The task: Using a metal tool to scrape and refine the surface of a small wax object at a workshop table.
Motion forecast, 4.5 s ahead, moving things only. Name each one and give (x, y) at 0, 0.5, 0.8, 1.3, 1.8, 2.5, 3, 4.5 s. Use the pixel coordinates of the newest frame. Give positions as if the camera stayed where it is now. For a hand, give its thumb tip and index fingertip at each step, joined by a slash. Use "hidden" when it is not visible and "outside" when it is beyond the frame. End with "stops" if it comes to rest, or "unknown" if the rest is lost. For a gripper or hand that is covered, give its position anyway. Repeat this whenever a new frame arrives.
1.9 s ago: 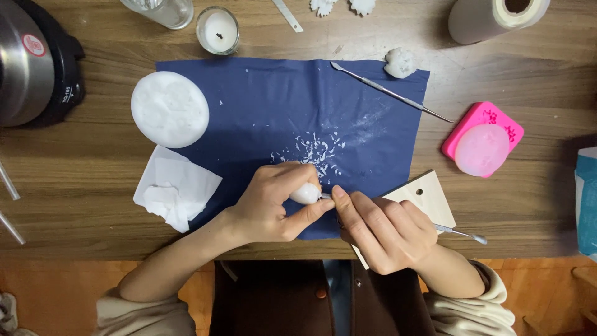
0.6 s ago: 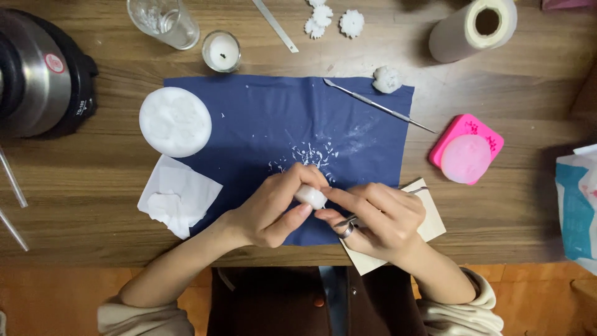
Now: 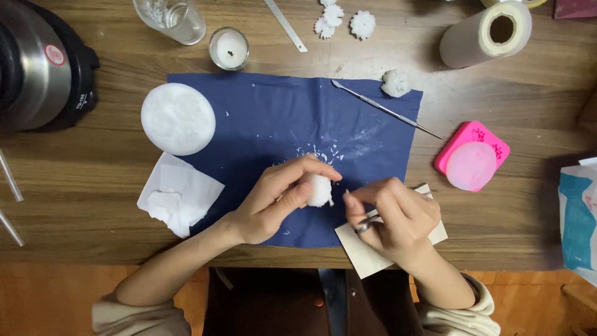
small white wax candle piece: (318, 190) (321, 195) (323, 202) (317, 189) (304, 188) (318, 202) stops
double-ended metal carving tool: (390, 211) (380, 215) (378, 214) (388, 206) (386, 200) (406, 209) (404, 213) (409, 217)
left hand: (308, 185)/(336, 178) (329, 205)/(343, 178) (326, 211)/(346, 191) (317, 200)/(343, 162) (292, 190)/(315, 184) (337, 215)/(339, 200) (338, 209)/(333, 199) (335, 216)/(334, 202)
right hand: (351, 196)/(351, 200) (335, 202)/(333, 194) (336, 208)/(337, 209) (368, 206)/(359, 202) (341, 196)/(337, 192) (344, 202)/(346, 206) (340, 200)/(344, 207) (342, 212)/(345, 212)

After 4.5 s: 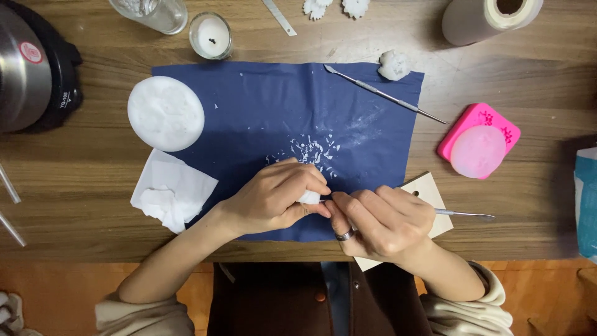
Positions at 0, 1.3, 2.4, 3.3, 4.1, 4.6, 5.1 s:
small white wax candle piece: (309, 197) (303, 189) (309, 197) (308, 197) (308, 195) (281, 177) (310, 185)
left hand: (331, 209)/(328, 195) (319, 206)/(331, 185) (324, 201)/(332, 188) (322, 199)/(330, 189) (324, 199)/(329, 187) (286, 189)/(307, 170) (318, 190)/(329, 177)
right hand: (337, 205)/(341, 205) (346, 204)/(346, 197) (343, 200)/(338, 199) (344, 203)/(334, 203) (342, 204)/(344, 213) (339, 209)/(342, 209) (347, 191)/(346, 196)

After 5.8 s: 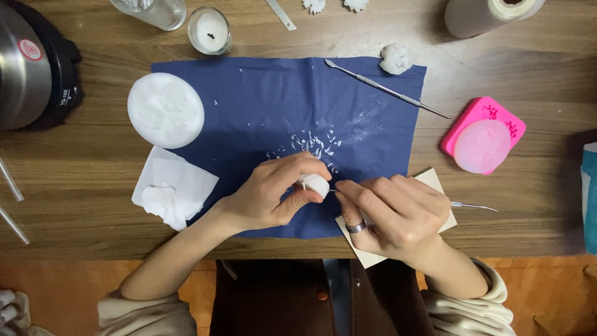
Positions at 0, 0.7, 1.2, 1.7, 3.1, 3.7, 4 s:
small white wax candle piece: (315, 185) (316, 186) (317, 187) (316, 187) (315, 185) (315, 182) (299, 174)
left hand: (325, 191)/(335, 176) (326, 193)/(336, 178) (327, 193)/(337, 179) (327, 193)/(336, 178) (325, 191)/(334, 178) (323, 187)/(333, 174) (306, 182)/(321, 169)
right hand: (343, 190)/(343, 194) (340, 192)/(344, 197) (339, 192)/(343, 197) (341, 192)/(342, 196) (339, 194)/(340, 196) (331, 206)/(332, 204) (322, 207)/(330, 203)

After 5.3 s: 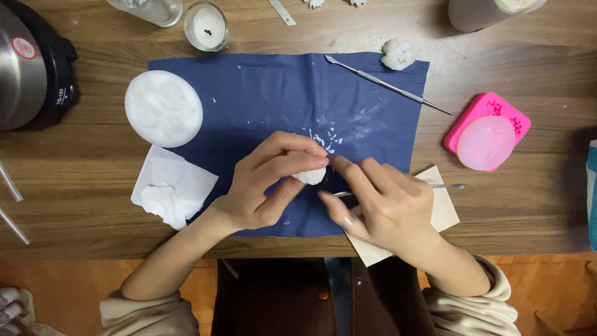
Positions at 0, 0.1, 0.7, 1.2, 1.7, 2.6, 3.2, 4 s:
small white wax candle piece: (310, 174) (309, 176) (313, 187) (316, 190) (316, 189) (315, 187) (297, 183) (298, 184)
double-ended metal carving tool: (398, 190) (400, 192) (407, 198) (408, 202) (409, 206) (413, 209) (412, 202) (417, 203)
left hand: (308, 173)/(329, 162) (317, 183)/(330, 167) (329, 193)/(329, 173) (326, 200)/(326, 178) (326, 200)/(323, 178) (325, 197)/(325, 176) (304, 196)/(314, 165) (301, 190)/(307, 173)
right hand: (328, 193)/(333, 165) (355, 203)/(338, 175) (349, 190)/(345, 188) (350, 192)/(344, 191) (352, 200)/(342, 189) (352, 207)/(346, 191) (354, 187)/(349, 185) (380, 185)/(322, 166)

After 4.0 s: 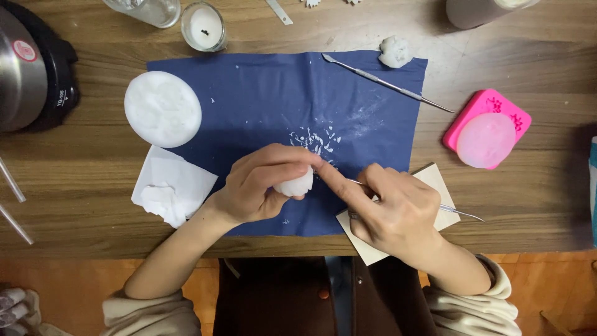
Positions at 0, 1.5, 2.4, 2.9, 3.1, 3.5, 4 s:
small white wax candle piece: (295, 182) (323, 161) (299, 146) (280, 148) (268, 138) (269, 143) (262, 136)
double-ended metal carving tool: (415, 200) (368, 179) (372, 162) (384, 161) (378, 164) (375, 171) (373, 162)
left hand: (298, 187)/(304, 170) (294, 142)/(274, 165) (308, 150)/(307, 129) (290, 158)/(290, 128) (263, 148)/(285, 125) (249, 131)/(287, 120) (235, 143)/(304, 117)
right hand: (378, 182)/(320, 163) (328, 168)/(331, 155) (324, 150)/(317, 131) (344, 166)/(331, 149) (355, 162)/(332, 152) (336, 160)/(315, 142) (338, 153)/(330, 132)

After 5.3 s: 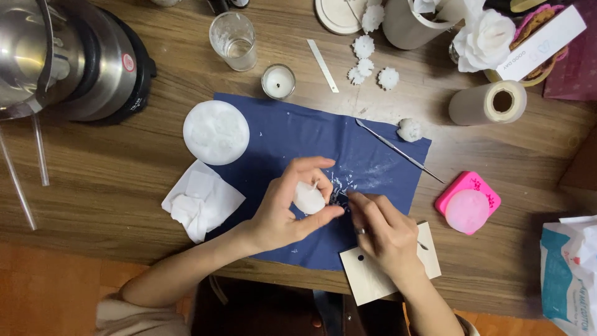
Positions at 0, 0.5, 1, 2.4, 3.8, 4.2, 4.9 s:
small white wax candle piece: (309, 198) (326, 202) (325, 203) (323, 212) (326, 211) (328, 209) (303, 211)
double-ended metal carving tool: (387, 227) (397, 227) (387, 235) (383, 240) (378, 240) (377, 239) (384, 237)
left hand: (339, 210)/(331, 159) (342, 209)/(344, 194) (337, 215)/(345, 194) (345, 231)/(341, 200) (342, 231)/(339, 200) (342, 230)/(340, 198) (339, 217)/(336, 215)
right hand: (357, 206)/(349, 199) (381, 202)/(371, 198) (382, 223)/(362, 209) (382, 229)/(349, 211) (373, 231)/(344, 212) (370, 231)/(342, 211) (357, 224)/(351, 207)

